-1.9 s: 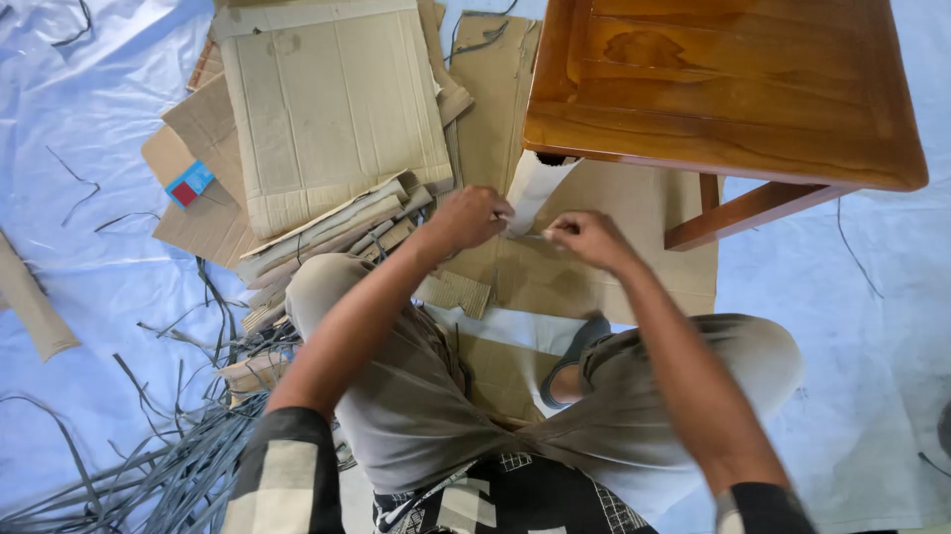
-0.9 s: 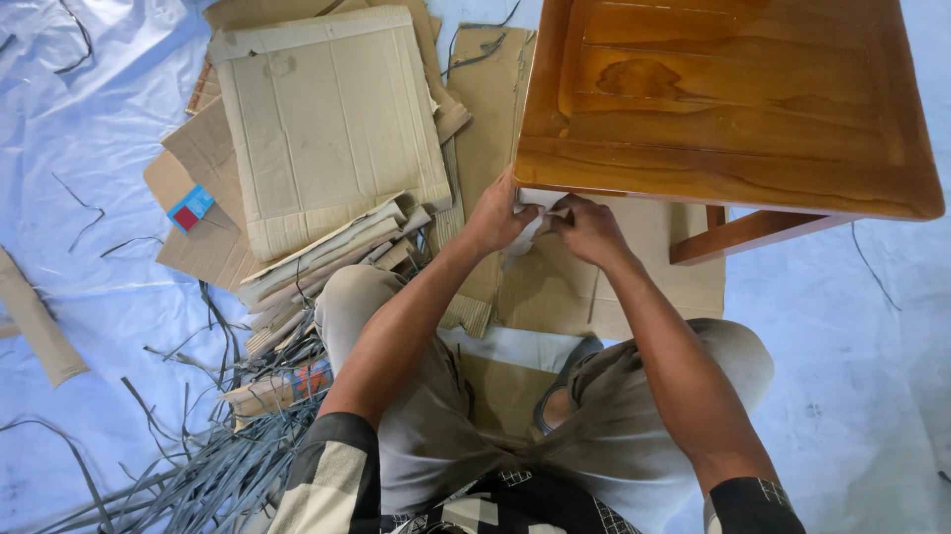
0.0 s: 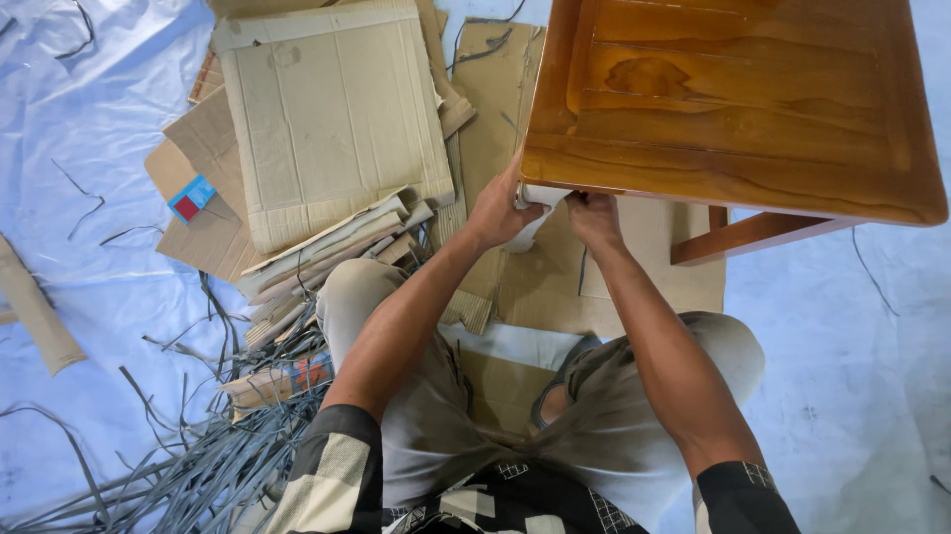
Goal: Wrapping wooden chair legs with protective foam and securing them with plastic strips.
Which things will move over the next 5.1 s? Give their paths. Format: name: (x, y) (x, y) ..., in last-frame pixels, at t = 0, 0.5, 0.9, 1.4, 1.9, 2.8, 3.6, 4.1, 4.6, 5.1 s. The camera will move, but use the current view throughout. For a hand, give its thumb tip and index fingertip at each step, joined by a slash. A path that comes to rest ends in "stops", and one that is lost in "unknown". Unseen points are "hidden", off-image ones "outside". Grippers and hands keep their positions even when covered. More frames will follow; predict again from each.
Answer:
dark grey plastic strip: (580, 245) (522, 189) (535, 202) (536, 208) (521, 215) (526, 218) (526, 217) (528, 214) (523, 215) (523, 208)
left hand: (547, 212)/(528, 141) (544, 208)/(518, 173) (538, 208)/(522, 181) (524, 203)/(518, 187) (522, 205)/(516, 204) (530, 229)/(526, 224) (519, 221)/(522, 216) (520, 221)/(522, 219) (517, 218)/(514, 216) (522, 213)/(517, 213)
right hand: (565, 190)/(564, 202) (578, 193)/(570, 196) (559, 209)/(554, 200) (539, 217)/(543, 220) (523, 234)/(517, 228) (531, 215)/(532, 209) (533, 226)/(532, 224) (537, 237)/(533, 210) (532, 229)/(524, 214) (531, 226)/(528, 220)

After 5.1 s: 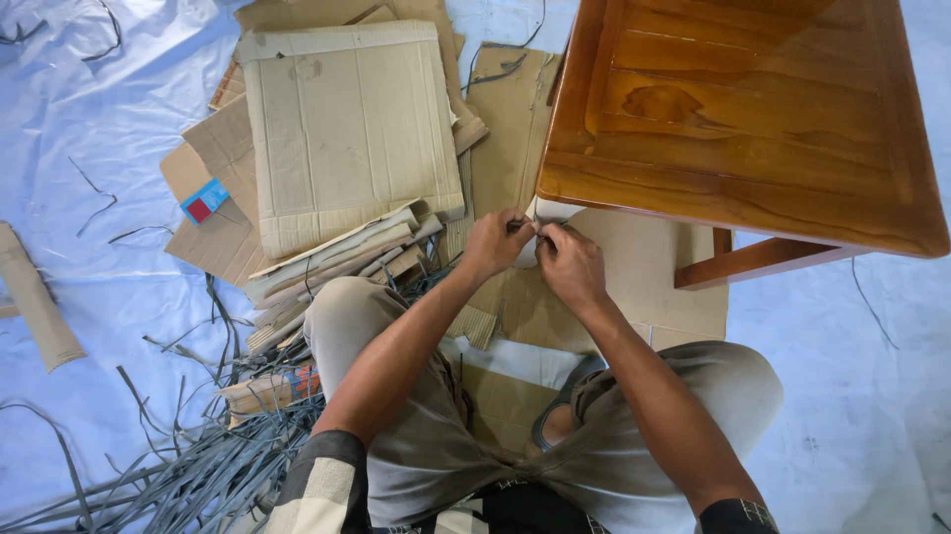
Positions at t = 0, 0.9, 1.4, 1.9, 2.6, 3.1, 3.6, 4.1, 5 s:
left hand: (534, 230)/(529, 229) (537, 226)/(535, 229) (536, 224)/(534, 228) (530, 235)/(534, 226) (521, 215)/(519, 217) (523, 204)/(519, 206) (518, 214)/(520, 212) (542, 227)/(540, 227) (527, 240)/(529, 229)
right hand: (543, 244)/(540, 237) (539, 239)/(542, 244) (543, 236)/(552, 233) (544, 241)/(538, 236) (552, 238)/(551, 232) (559, 242)/(560, 241) (555, 245)/(555, 241) (545, 253)/(540, 250) (541, 225)/(543, 225)

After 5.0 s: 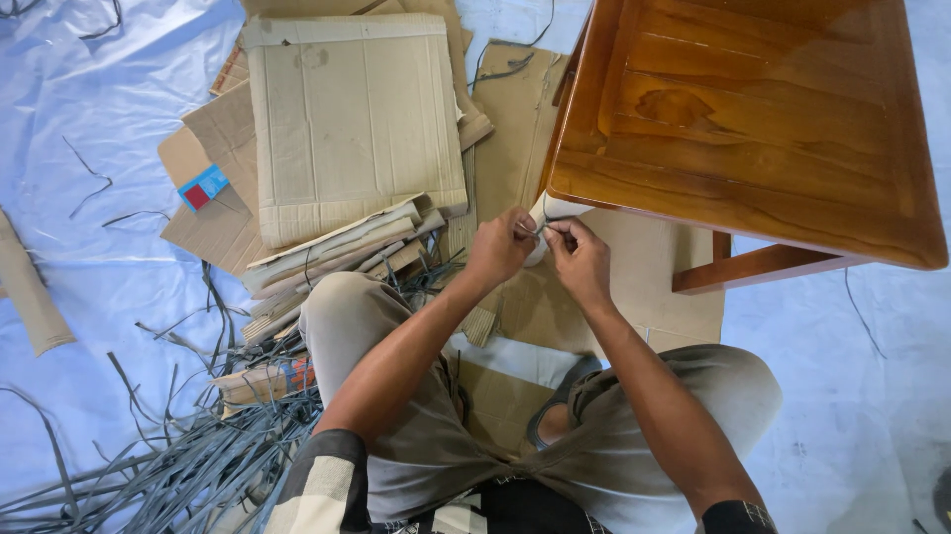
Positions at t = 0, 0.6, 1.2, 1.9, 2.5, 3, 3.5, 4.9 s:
left hand: (531, 244)/(533, 233) (535, 236)/(528, 235) (538, 226)/(538, 228) (539, 229)/(537, 239) (533, 227)/(530, 234) (530, 239)/(534, 231) (532, 232)/(534, 228) (528, 218)/(534, 212)

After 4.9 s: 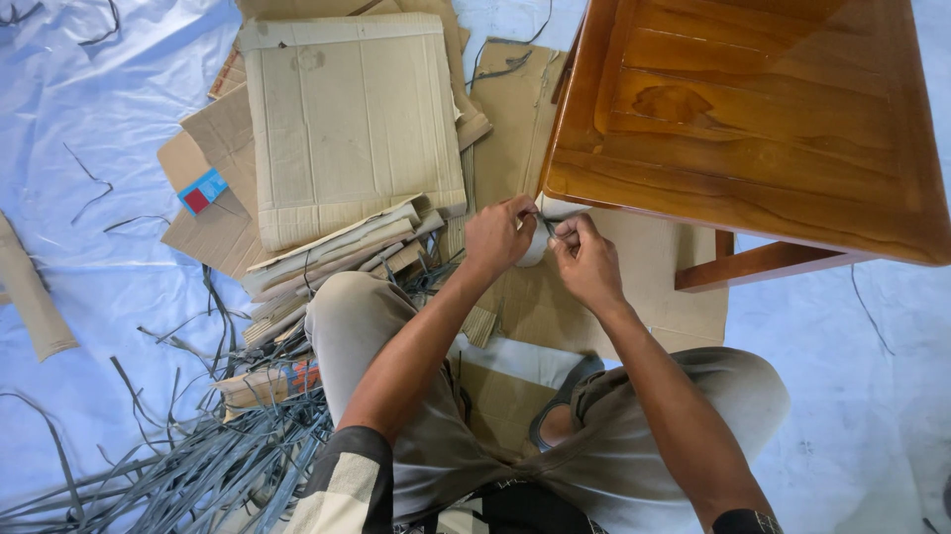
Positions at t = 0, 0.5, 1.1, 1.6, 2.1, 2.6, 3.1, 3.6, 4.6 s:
dark grey plastic strip: hidden hidden hidden hidden (422, 256) (488, 254) (538, 249) (589, 219) (568, 238)
left hand: (526, 221)/(532, 215) (535, 234)/(540, 230) (502, 237)/(509, 230) (432, 261)/(429, 253) (415, 251)/(418, 248) (488, 255)/(499, 247) (553, 303)/(556, 296) (511, 198)/(525, 176) (527, 208)/(541, 188)
right hand: (552, 241)/(558, 234) (563, 238)/(570, 230) (576, 225)/(582, 220) (527, 263)/(528, 255) (525, 266)/(524, 258) (530, 247)/(525, 245) (551, 252)/(552, 259) (595, 224)/(594, 226) (567, 225)/(566, 234)

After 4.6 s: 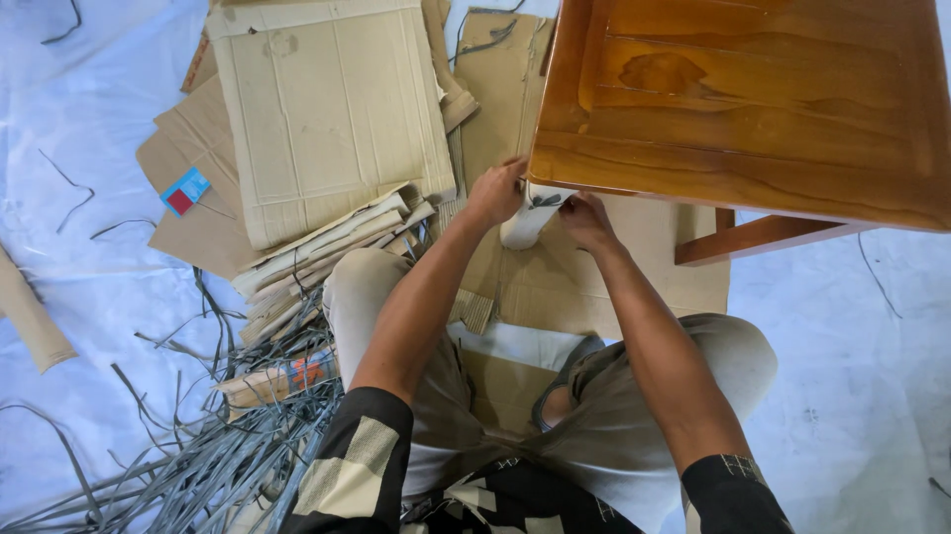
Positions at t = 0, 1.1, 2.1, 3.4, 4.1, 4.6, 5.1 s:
dark grey plastic strip: (562, 212) (521, 230) (523, 231) (518, 220) (520, 230) (524, 218) (518, 219)
left hand: (518, 184)/(532, 163) (518, 215)/(510, 218) (520, 235)/(516, 233) (517, 225)/(512, 215) (520, 218)/(518, 225) (520, 226)/(522, 219) (504, 221)/(504, 219)
right hand: (560, 199)/(560, 209) (533, 233)/(533, 230) (537, 229)/(539, 227) (521, 232)/(523, 228) (521, 228)/(524, 231) (526, 227)/(525, 225) (529, 229)/(529, 224)

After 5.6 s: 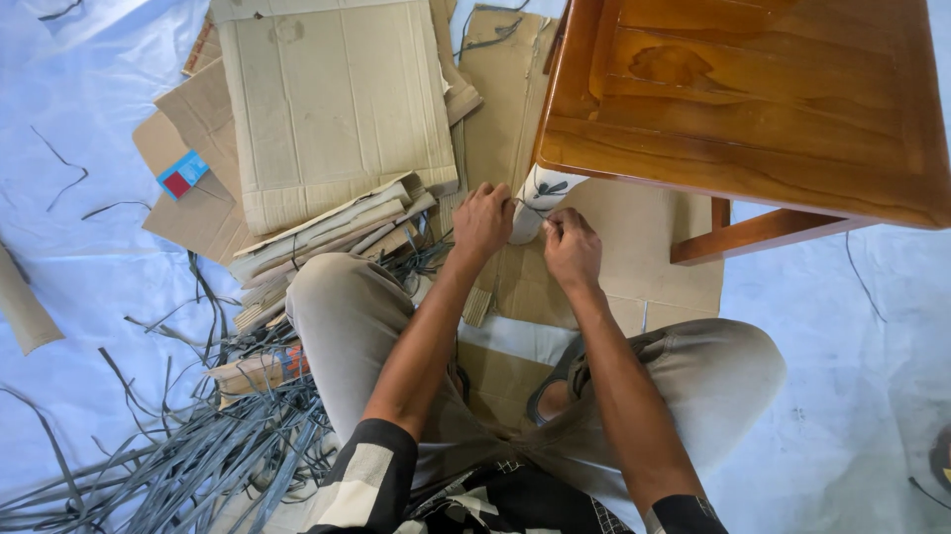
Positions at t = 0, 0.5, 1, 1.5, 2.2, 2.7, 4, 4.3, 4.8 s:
left hand: (511, 203)/(502, 207) (513, 197)/(508, 202) (507, 224)/(509, 222) (515, 205)/(517, 213) (524, 212)/(519, 213) (525, 213)/(523, 215) (515, 222)/(519, 218) (520, 222)/(519, 220) (525, 215)/(524, 214)
right hand: (546, 224)/(553, 221) (541, 232)/(545, 231) (534, 226)/(535, 212) (522, 221)/(522, 212) (532, 220)/(533, 218) (534, 219)/(533, 214) (528, 222)/(524, 216) (536, 218)/(545, 214) (547, 208)/(564, 218)

